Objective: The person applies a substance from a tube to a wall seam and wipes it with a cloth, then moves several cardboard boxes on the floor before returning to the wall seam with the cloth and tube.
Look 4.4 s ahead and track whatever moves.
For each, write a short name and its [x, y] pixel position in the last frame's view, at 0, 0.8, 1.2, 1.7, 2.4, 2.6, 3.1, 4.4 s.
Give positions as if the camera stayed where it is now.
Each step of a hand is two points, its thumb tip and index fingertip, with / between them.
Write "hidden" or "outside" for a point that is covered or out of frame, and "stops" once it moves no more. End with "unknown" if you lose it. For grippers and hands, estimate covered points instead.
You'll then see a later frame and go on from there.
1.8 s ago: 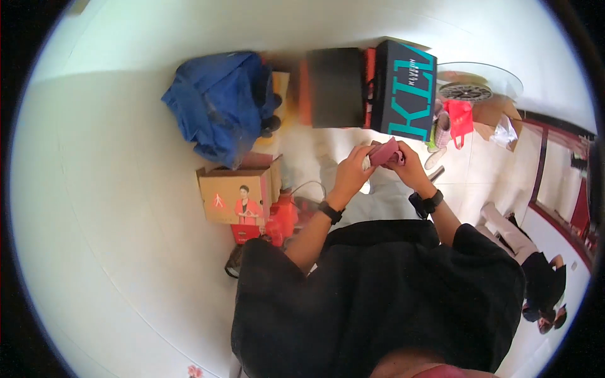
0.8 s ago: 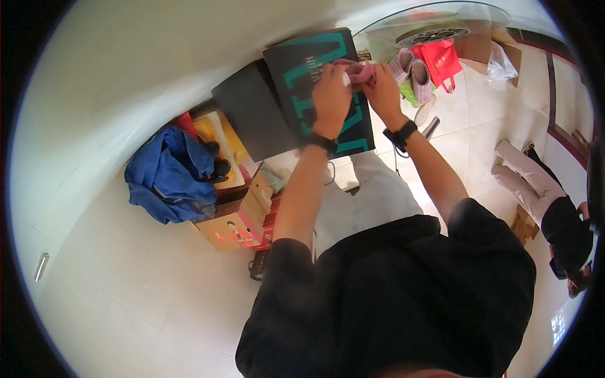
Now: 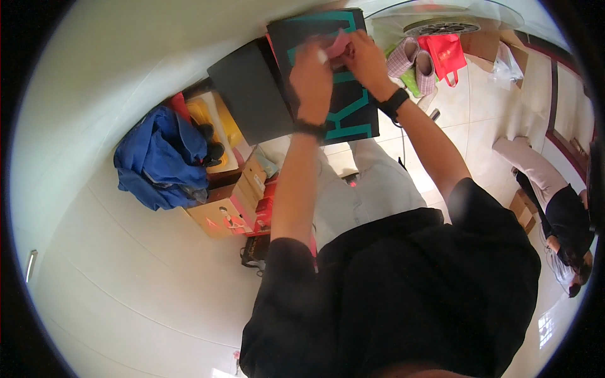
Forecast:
pink cloth bunched with white tissue: [337, 46] [357, 122] [361, 57] [359, 125] [332, 60] [363, 99] [274, 116] hidden
left hand: [327, 56]/[324, 42] [346, 134]/[345, 119] [348, 66]/[349, 53] [349, 133]/[352, 118] [322, 72]/[320, 58] [346, 110]/[350, 93] [293, 169]/[278, 149] unknown
right hand: [344, 57]/[348, 47] [367, 128]/[368, 115] [367, 66]/[370, 54] [368, 132]/[370, 120] [338, 67]/[339, 50] [375, 106]/[368, 91] [326, 138]/[309, 101] unknown

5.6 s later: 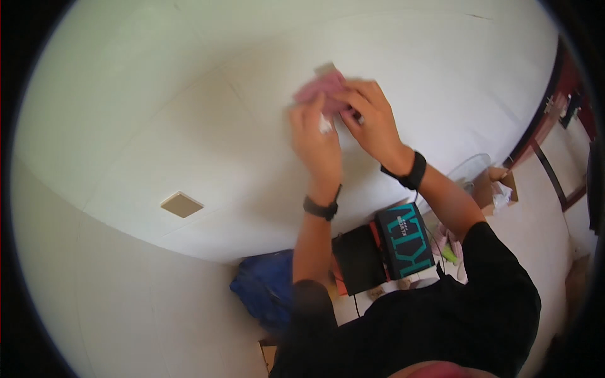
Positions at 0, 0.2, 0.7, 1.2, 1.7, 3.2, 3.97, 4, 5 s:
pink cloth bunched with white tissue: [323, 91] [342, 41] [439, 5] [459, 9] [489, 67] [443, 135] [463, 92] [468, 91] [454, 150]
left hand: [331, 113]/[326, 93] [344, 69]/[343, 44] [434, 19]/[438, 12] [444, 19]/[457, 10] [481, 66]/[488, 59] [436, 147]/[443, 138] [457, 105]/[466, 92] [461, 104]/[470, 91] [448, 158]/[454, 149]
right hand: [350, 109]/[340, 93] [365, 67]/[355, 45] [447, 27]/[446, 7] [460, 27]/[461, 11] [482, 72]/[487, 59] [449, 144]/[449, 135] [471, 109]/[471, 96] [474, 108]/[474, 96] [452, 159]/[453, 151]

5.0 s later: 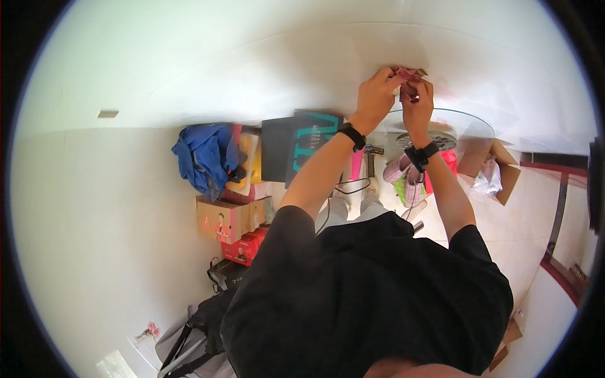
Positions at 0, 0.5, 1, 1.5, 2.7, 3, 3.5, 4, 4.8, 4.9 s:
pink cloth bunched with white tissue: [408, 79] [321, 76] [303, 171] [309, 170] [304, 157] [335, 144] [338, 180] [341, 138] [301, 205] [278, 193]
left hand: [389, 85]/[404, 77] [317, 90]/[322, 80] [301, 178]/[300, 169] [308, 185]/[307, 172] [302, 169]/[302, 159] [326, 156]/[328, 145] [327, 194]/[334, 180] [333, 155]/[337, 141] [289, 216]/[294, 205] [270, 206]/[272, 194]
right hand: [404, 89]/[409, 80] [332, 85]/[329, 77] [311, 176]/[307, 170] [316, 181]/[312, 171] [310, 169]/[307, 159] [336, 161]/[337, 148] [340, 196]/[340, 183] [343, 158]/[344, 144] [299, 220]/[300, 209] [279, 208]/[279, 199]

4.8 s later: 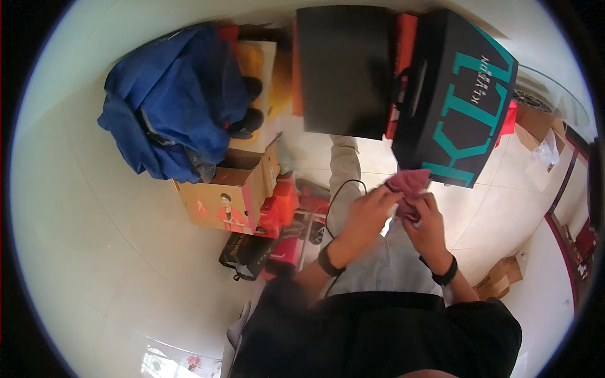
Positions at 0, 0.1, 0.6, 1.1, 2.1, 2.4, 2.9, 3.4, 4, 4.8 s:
pink cloth bunched with white tissue: [408, 189] [358, 166] [338, 182] [268, 285] [129, 310] [105, 330] [91, 318] [82, 334] [61, 284] [111, 297]
left hand: [387, 209]/[399, 192] [341, 192]/[348, 171] [335, 205]/[315, 176] [287, 304]/[271, 303] [143, 307]/[131, 308] [110, 327]/[109, 335] [94, 317]/[97, 325] [84, 333]/[87, 340] [66, 288]/[65, 299] [114, 299]/[114, 305]
right hand: [405, 214]/[407, 197] [362, 195]/[363, 178] [354, 207]/[341, 185] [313, 286]/[255, 272] [135, 312]/[124, 316] [108, 324]/[102, 333] [91, 311]/[87, 319] [84, 328]/[79, 336] [68, 277]/[59, 276] [114, 291]/[106, 293]

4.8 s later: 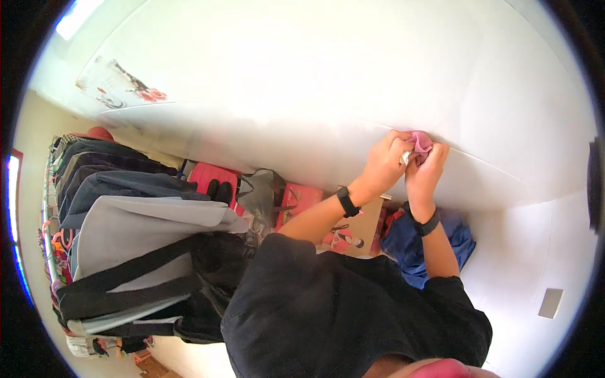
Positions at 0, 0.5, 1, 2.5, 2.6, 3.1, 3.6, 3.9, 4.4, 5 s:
pink cloth bunched with white tissue: [419, 145] [314, 115] [227, 98] [403, 116] [402, 119] [401, 115] [444, 57] [411, 93] [359, 143] [383, 263]
left hand: [414, 149]/[412, 143] [315, 122]/[309, 114] [230, 102]/[224, 98] [392, 120]/[395, 107] [395, 123]/[397, 113] [396, 118]/[396, 107] [440, 64]/[439, 49] [413, 101]/[411, 93] [363, 149]/[360, 140] [376, 266]/[378, 258]
right hand: [414, 149]/[427, 145] [316, 121]/[319, 112] [239, 101]/[234, 91] [393, 123]/[410, 108] [394, 127]/[410, 112] [398, 120]/[414, 103] [440, 78]/[460, 46] [415, 111]/[426, 84] [365, 154]/[364, 141] [371, 274]/[387, 262]

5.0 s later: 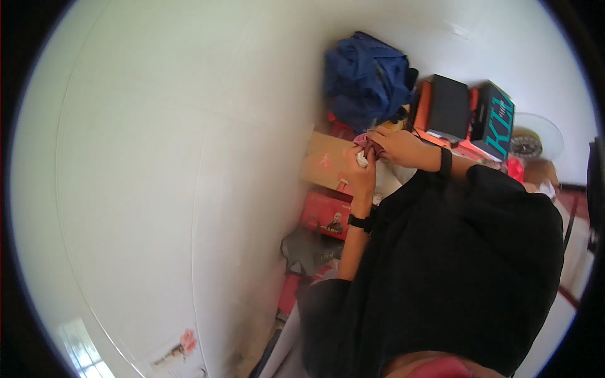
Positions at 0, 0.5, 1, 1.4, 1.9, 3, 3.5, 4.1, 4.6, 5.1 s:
pink cloth bunched with white tissue: [365, 143] [409, 88] [495, 50] [512, 17] outside hidden outside outside hidden outside
left hand: [369, 150]/[359, 148] [413, 96]/[406, 90] [490, 53]/[488, 44] [511, 30]/[510, 17] outside unknown
right hand: [378, 156]/[363, 138] [421, 111]/[415, 81] [497, 67]/[496, 47] [518, 34]/[520, 18] outside unknown

